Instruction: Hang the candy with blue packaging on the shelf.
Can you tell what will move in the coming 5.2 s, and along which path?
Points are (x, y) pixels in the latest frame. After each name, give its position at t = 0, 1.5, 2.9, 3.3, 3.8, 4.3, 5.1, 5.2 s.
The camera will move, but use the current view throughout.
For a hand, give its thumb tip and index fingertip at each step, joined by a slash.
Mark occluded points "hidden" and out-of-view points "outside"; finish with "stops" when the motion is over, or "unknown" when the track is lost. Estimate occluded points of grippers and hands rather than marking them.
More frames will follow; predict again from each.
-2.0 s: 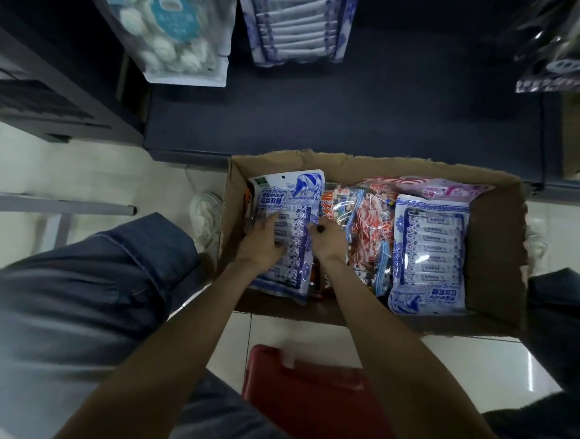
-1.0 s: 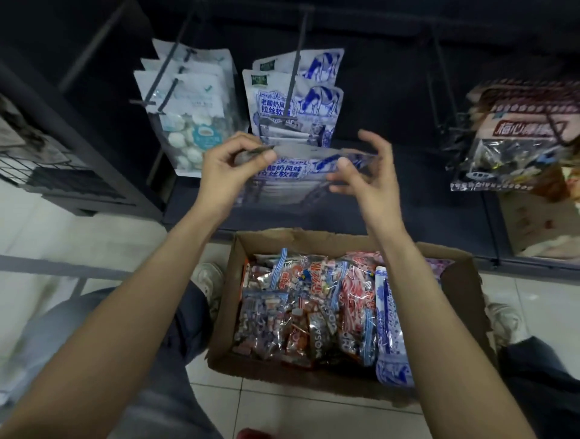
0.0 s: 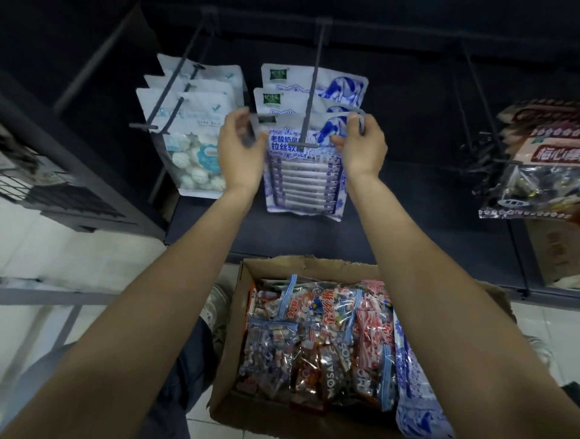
blue and white candy pouch: (305, 167) (306, 130) stops
blue and white candy pouch: (415, 385) (410, 357) (295, 206) (294, 201) (289, 183) (289, 195) (312, 167) (312, 167)
left hand: (265, 132)/(252, 115) (368, 381)/(361, 344) (285, 146)/(286, 138) (284, 140)/(284, 135) (278, 147)/(279, 144) (281, 144)/(278, 146) (263, 131)/(256, 113) (262, 166)/(251, 148)
right hand: (354, 114)/(343, 122) (404, 358)/(411, 322) (337, 151)/(340, 156) (337, 143)/(340, 151) (350, 155)/(351, 158) (335, 145)/(334, 158) (352, 148)/(365, 122) (366, 187)/(369, 169)

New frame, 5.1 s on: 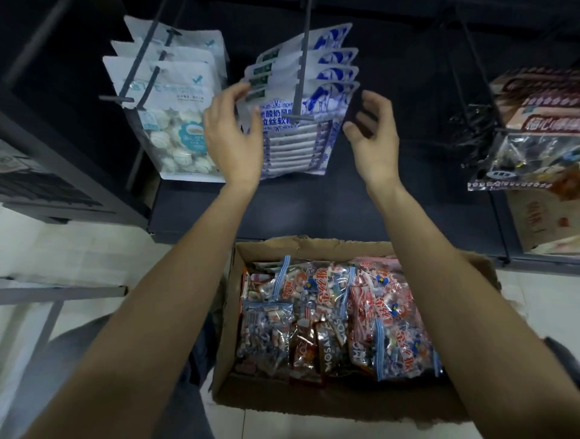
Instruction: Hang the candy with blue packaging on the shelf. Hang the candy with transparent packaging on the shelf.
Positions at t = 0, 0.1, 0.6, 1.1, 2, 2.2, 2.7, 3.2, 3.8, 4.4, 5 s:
clear candy bag with blue striped edges: (313, 285) (313, 285) (313, 285) (312, 284) (299, 293) (305, 290) (303, 301) (299, 288) (70, 42) outside outside
clear candy bag with blue striped edges: (406, 348) (406, 348) (406, 348) (402, 353) (365, 312) (365, 314) (410, 330) (455, 378) hidden hidden outside
left hand: (253, 107)/(245, 87) (254, 145)/(241, 126) (306, 290)/(286, 267) (289, 276)/(278, 270) (273, 301)/(267, 292) (279, 291)/(276, 283) (294, 298)/(288, 283) (253, 263)/(262, 266) unknown
right hand: (347, 124)/(360, 96) (363, 165)/(365, 146) (384, 328)/(392, 305) (391, 344)/(386, 320) (393, 339)/(404, 323) (394, 342)/(402, 336) (425, 343)/(438, 355) (458, 313)/(462, 302) outside unknown

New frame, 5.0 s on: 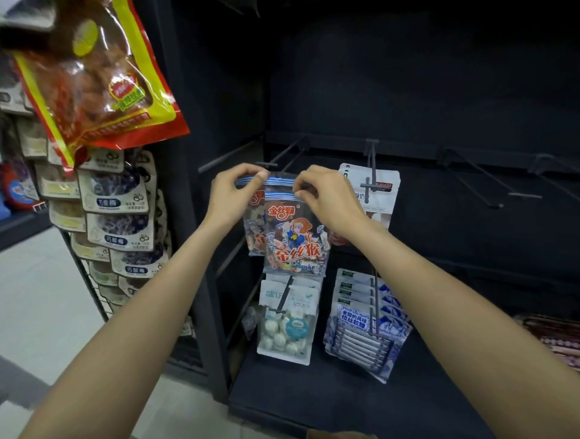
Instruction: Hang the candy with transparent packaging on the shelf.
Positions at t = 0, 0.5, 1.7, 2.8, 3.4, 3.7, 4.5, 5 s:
clear candy bag with blue striped edges: (256, 222) (264, 212) (309, 206) stops
clear candy bag with blue striped edges: (296, 235) (293, 224) (263, 229) (285, 201) stops
left hand: (264, 171)/(267, 173) (275, 165)/(275, 167) (247, 175)/(257, 175) (278, 230)/(278, 215) outside outside outside outside
right hand: (298, 191)/(296, 192) (301, 186)/(300, 188) (295, 184)/(281, 179) (328, 252)/(319, 235) outside outside outside outside

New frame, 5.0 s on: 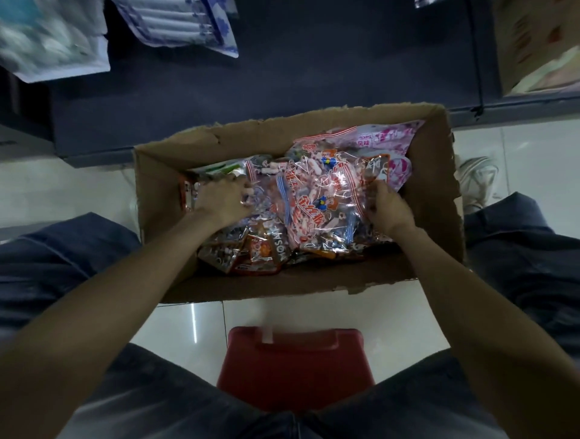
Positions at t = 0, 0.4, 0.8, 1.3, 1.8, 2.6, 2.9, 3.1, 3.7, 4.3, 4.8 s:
clear candy bag with blue striped edges: (254, 204) (261, 210) (228, 225) hidden hidden hidden hidden hidden hidden hidden hidden
clear candy bag with blue striped edges: (349, 226) (350, 228) (352, 232) (95, 180) hidden hidden hidden hidden hidden hidden hidden
left hand: (253, 203)/(246, 181) (260, 198)/(262, 193) (229, 186)/(226, 178) outside unknown
right hand: (368, 209)/(374, 185) (371, 210)/(376, 197) (378, 208)/(404, 210) outside unknown

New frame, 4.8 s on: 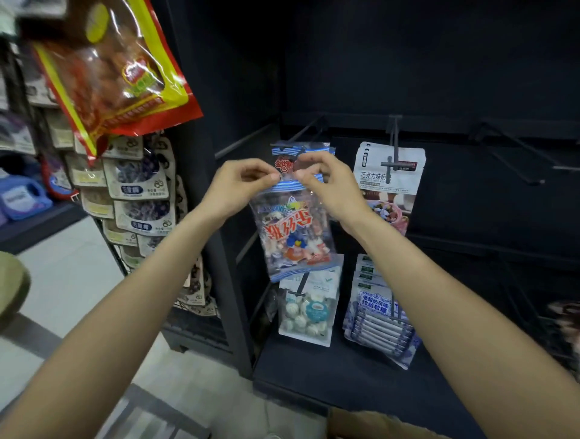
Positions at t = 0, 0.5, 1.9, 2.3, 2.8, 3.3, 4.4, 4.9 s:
clear candy bag with blue striped edges: (293, 231) (295, 198) (283, 212) (286, 226) (285, 219) (302, 232) (302, 192) (309, 177)
left hand: (279, 179)/(279, 177) (284, 153)/(287, 154) (252, 165)/(256, 162) (230, 213)/(233, 211) (231, 226)/(227, 221) (290, 180)/(292, 180) (299, 143)/(296, 150) (298, 188)/(283, 166)
right hand: (297, 171)/(297, 161) (304, 151)/(301, 153) (299, 234)/(304, 204) (326, 222)/(329, 215) (328, 214)/(329, 210) (301, 179)/(301, 177) (315, 171)/(310, 147) (327, 191)/(326, 171)

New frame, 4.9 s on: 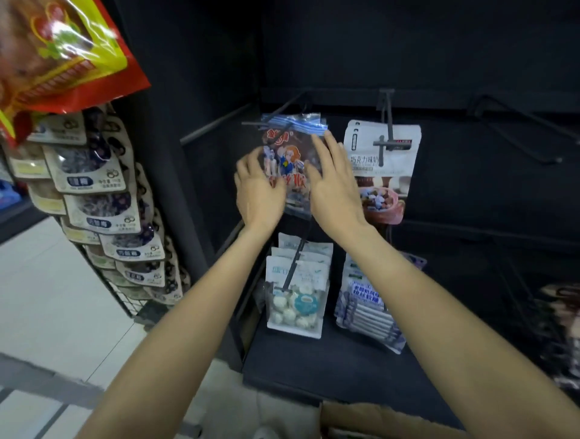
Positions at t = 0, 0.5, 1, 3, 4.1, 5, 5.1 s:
clear candy bag with blue striped edges: (292, 163) hidden hidden hidden hidden (297, 152) (297, 152)
clear candy bag with red striped edges: hidden outside outside outside outside (310, 271) (290, 247)
clear candy bag with red striped edges: hidden hidden outside outside outside (354, 262) (333, 236)
left hand: (280, 175)/(263, 150) outside outside outside outside (314, 210)/(312, 208) (290, 189)/(288, 187)
right hand: (313, 179)/(311, 156) outside outside outside outside (337, 209)/(332, 201) (323, 193)/(323, 190)

